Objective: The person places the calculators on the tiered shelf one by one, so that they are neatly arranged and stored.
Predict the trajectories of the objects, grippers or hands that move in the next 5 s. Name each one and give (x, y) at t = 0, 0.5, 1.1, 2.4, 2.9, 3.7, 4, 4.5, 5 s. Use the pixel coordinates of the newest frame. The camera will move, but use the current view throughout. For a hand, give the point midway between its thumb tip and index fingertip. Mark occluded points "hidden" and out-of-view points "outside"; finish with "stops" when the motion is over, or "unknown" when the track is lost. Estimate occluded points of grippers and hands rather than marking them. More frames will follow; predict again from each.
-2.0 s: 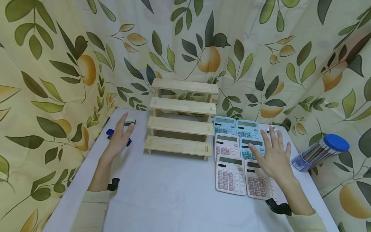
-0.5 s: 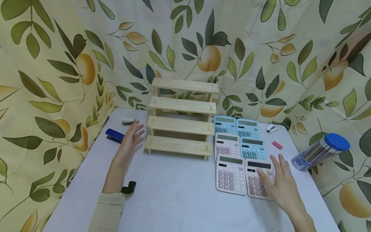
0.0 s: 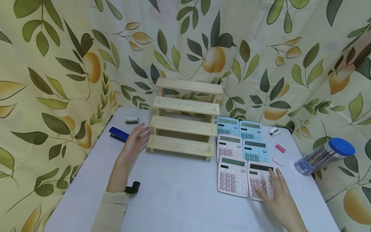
pink calculator: (262, 182) (262, 182) (262, 182) (264, 181) (264, 177) (259, 166) (255, 161) (251, 154) (246, 145)
left hand: (149, 125) (154, 132) (154, 138) stops
right hand: (269, 176) (263, 184) (264, 185) (261, 183) (261, 180) (256, 170) (252, 166) (249, 159) (245, 151)

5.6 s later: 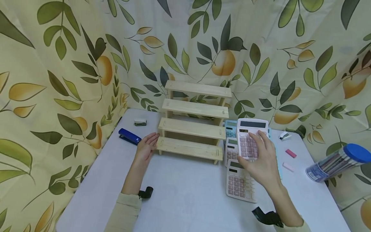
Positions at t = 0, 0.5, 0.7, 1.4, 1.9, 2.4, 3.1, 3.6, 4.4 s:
pink calculator: (253, 139) (244, 129) (242, 124) (228, 114) (215, 104) (198, 92) (188, 83) stops
right hand: (250, 146) (242, 135) (240, 131) (226, 121) (213, 112) (197, 101) (185, 88) (183, 86) (188, 88)

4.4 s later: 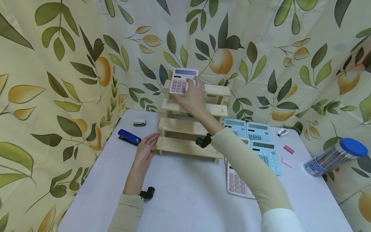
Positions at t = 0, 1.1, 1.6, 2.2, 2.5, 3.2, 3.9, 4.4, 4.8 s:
right hand: (187, 87) (222, 123) (234, 144) (245, 158) (244, 164) (242, 170) (239, 173) stops

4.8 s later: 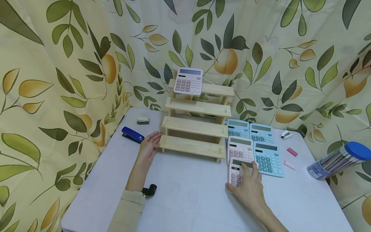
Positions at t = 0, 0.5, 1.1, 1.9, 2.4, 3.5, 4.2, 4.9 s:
pink calculator: (243, 177) (243, 177) (243, 176) (245, 172) (249, 156) (242, 129) (238, 109) (229, 91)
right hand: (241, 174) (242, 174) (241, 174) (244, 169) (248, 155) (242, 128) (237, 108) (227, 92)

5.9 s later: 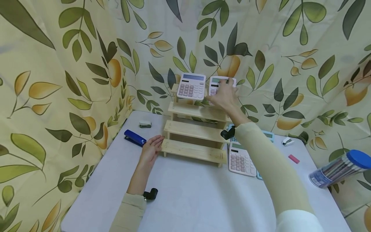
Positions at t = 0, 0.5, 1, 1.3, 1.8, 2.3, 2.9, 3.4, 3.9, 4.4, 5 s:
right hand: (220, 88) (220, 85) (227, 89) (231, 93) (239, 106) (244, 122) (246, 136) (247, 144) (246, 149) (244, 151) (240, 151)

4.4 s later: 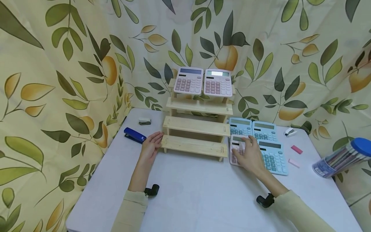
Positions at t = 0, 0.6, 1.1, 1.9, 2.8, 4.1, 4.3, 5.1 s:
right hand: (245, 144) (241, 145) (240, 149) (237, 149) (237, 148) (239, 145) (239, 144) (242, 144)

